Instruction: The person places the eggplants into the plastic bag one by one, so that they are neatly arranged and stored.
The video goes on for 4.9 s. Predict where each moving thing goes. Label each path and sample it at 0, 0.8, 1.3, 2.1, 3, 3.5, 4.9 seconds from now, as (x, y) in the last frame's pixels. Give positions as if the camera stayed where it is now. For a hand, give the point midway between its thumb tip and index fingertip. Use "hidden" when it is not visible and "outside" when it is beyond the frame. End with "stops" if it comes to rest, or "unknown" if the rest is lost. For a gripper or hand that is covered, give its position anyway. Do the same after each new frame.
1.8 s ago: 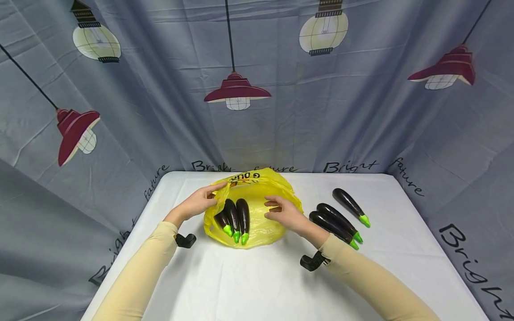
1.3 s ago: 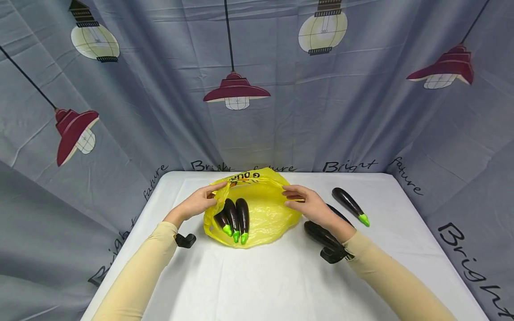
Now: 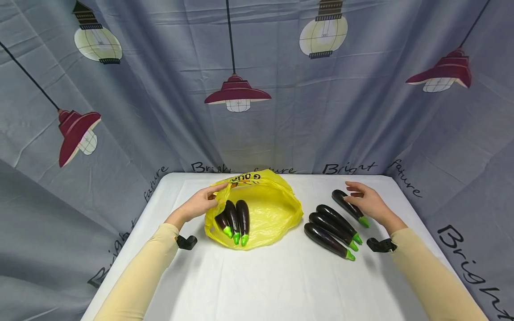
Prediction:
dark purple eggplant with green stem: (349, 205) (349, 205) (349, 205) (349, 204) (348, 202) (337, 190) (274, 206)
right hand: (350, 189) (354, 199) (357, 202) (356, 202) (354, 200) (345, 187) (282, 203)

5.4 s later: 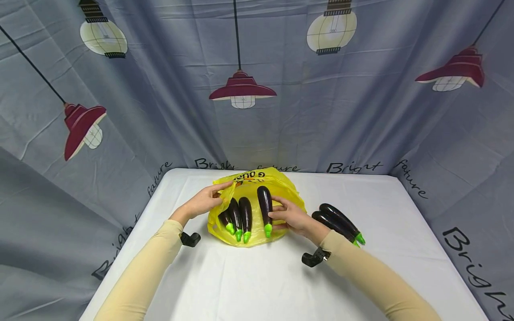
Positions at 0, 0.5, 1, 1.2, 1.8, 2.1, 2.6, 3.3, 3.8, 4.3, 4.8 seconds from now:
dark purple eggplant with green stem: (266, 208) (261, 215) (256, 216) stops
right hand: (274, 206) (267, 213) (264, 214) (263, 215) (268, 214) (284, 204) (319, 187) (336, 199) (343, 207) (345, 213) (346, 215)

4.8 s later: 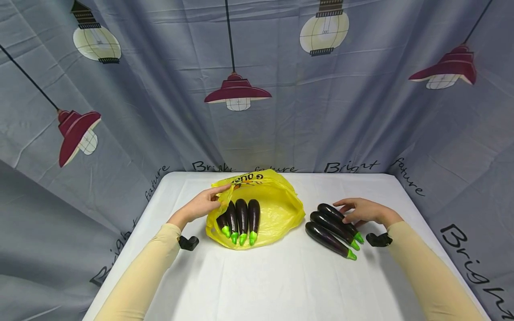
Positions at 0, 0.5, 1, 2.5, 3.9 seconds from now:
dark purple eggplant with green stem: (340, 220) (340, 220) (340, 220) (326, 201) (282, 210)
right hand: (344, 214) (344, 215) (343, 216) (334, 197) (289, 206)

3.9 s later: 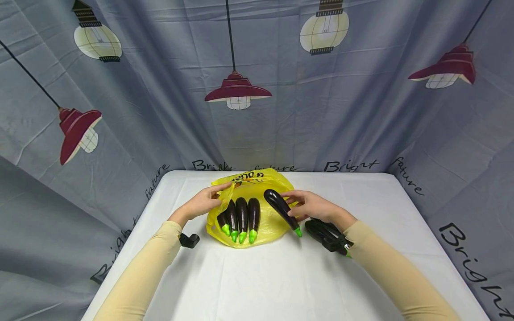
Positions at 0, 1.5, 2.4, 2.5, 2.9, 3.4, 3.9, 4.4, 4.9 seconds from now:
dark purple eggplant with green stem: (282, 209) (267, 213) stops
right hand: (289, 205) (275, 211) (275, 213) (275, 214) (280, 208) (302, 194) (321, 196) (333, 206) (334, 217)

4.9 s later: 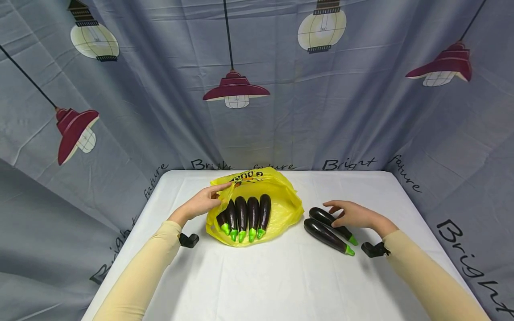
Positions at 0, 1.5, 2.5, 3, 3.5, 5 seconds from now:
dark purple eggplant with green stem: (333, 223) (331, 214) (300, 209) (282, 207) (276, 207) (275, 210)
right hand: (333, 215) (333, 208) (305, 203) (289, 202) (284, 202) (281, 209)

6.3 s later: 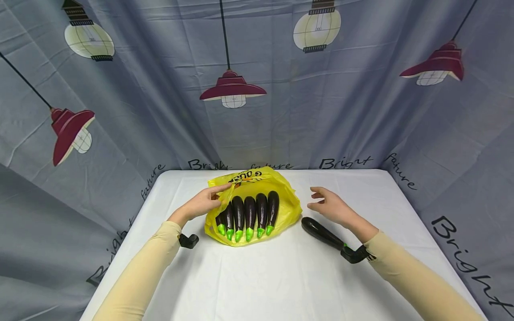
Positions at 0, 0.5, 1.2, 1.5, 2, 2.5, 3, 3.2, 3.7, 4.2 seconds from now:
dark purple eggplant with green stem: (324, 234) (324, 234) (324, 234) (324, 234) (325, 233) (320, 232) (302, 220) (293, 215) (281, 208) (280, 204)
right hand: (314, 196) (323, 219) (329, 230) (331, 233) (331, 234) (327, 232) (310, 220) (301, 214) (288, 207) (288, 203)

